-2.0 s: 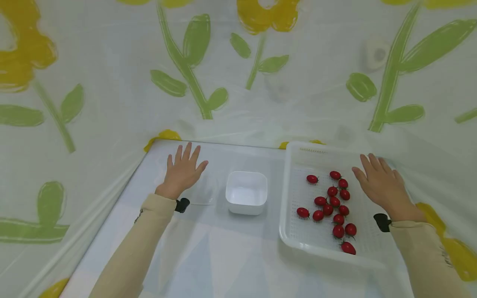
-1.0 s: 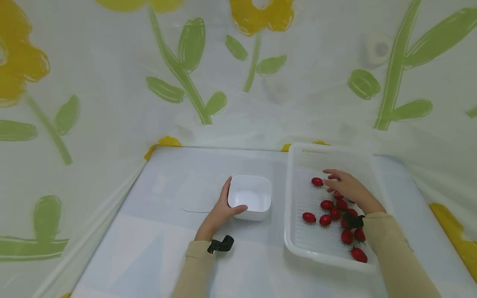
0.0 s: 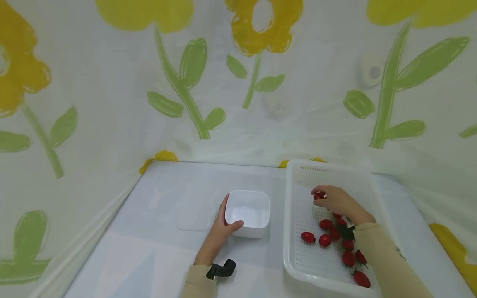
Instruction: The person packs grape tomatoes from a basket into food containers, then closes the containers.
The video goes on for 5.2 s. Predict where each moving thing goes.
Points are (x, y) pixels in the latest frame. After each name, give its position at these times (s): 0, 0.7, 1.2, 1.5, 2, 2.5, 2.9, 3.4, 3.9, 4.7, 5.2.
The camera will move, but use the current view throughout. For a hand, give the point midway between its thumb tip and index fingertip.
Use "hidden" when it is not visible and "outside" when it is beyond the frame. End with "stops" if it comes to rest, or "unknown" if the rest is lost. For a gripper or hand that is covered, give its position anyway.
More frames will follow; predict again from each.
red grape tomato: (319, 196) (322, 202) (294, 211) (280, 214) (260, 221) (248, 225) (242, 227) (248, 224) (246, 225) (249, 223) (250, 221)
left hand: (233, 208) (231, 210) (230, 213) (231, 213) (231, 214) (230, 217) (226, 220) stops
right hand: (313, 200) (315, 204) (287, 212) (274, 216) (253, 223) (241, 228) (237, 229) (243, 225) (243, 226) (233, 233) (253, 230)

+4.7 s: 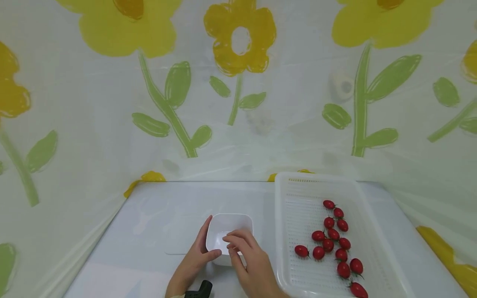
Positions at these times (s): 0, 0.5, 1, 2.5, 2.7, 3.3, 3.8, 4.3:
red grape tomato: (329, 223) (329, 223) (329, 223) (329, 223) (328, 223) (329, 221) (328, 218) (322, 213)
right hand: (225, 247) (245, 240) (286, 221) (324, 219) (325, 222) (325, 227) (324, 222) (318, 216)

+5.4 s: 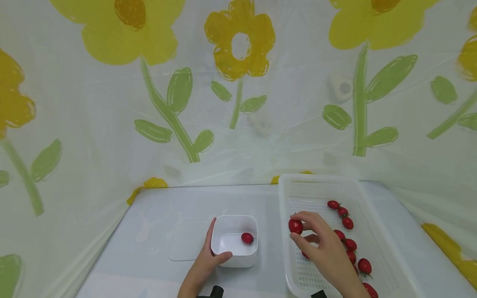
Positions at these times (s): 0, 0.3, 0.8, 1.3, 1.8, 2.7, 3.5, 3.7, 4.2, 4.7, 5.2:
red grape tomato: (296, 226) (289, 224) (279, 218) (253, 228) (243, 236) (241, 241) (242, 246) stops
right hand: (290, 225) (283, 224) (271, 218) (245, 230) (236, 239) (235, 243) (235, 242) (234, 241) (235, 239) (263, 224) (282, 217)

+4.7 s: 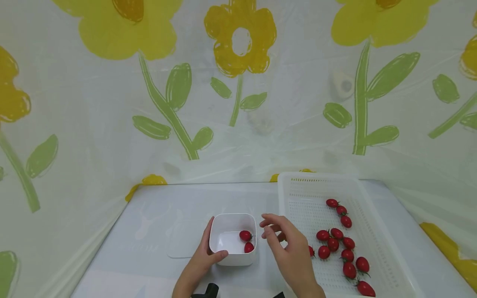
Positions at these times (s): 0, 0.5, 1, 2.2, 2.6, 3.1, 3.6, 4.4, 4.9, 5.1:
red grape tomato: (333, 244) (333, 244) (333, 244) (333, 244) (326, 239) (318, 237) (319, 233) (313, 213) (300, 217) (296, 219)
right hand: (262, 223) (281, 217) (295, 211) (324, 230) (321, 233) (312, 234) (315, 229) (308, 216) (294, 220) (290, 220)

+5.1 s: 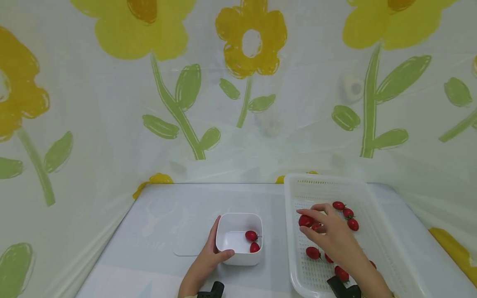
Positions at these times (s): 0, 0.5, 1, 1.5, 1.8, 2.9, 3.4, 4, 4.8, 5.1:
red grape tomato: (306, 221) (288, 225) (278, 227) (269, 229) (257, 236) (246, 243) (242, 238) (245, 247) stops
right hand: (298, 222) (282, 226) (271, 227) (261, 229) (248, 236) (240, 245) (239, 245) (241, 241) (273, 228) (293, 222)

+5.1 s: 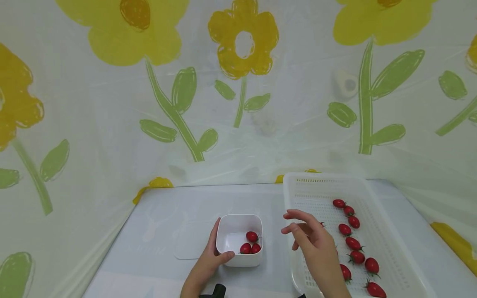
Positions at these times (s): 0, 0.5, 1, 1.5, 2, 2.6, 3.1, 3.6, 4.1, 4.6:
red grape tomato: (317, 226) (317, 226) (317, 226) (317, 226) (317, 226) (315, 225) (316, 223) (318, 218) (312, 216) (305, 215)
right hand: (289, 219) (301, 210) (309, 197) (311, 211) (312, 225) (311, 230) (314, 231) (315, 224) (307, 219) (302, 217)

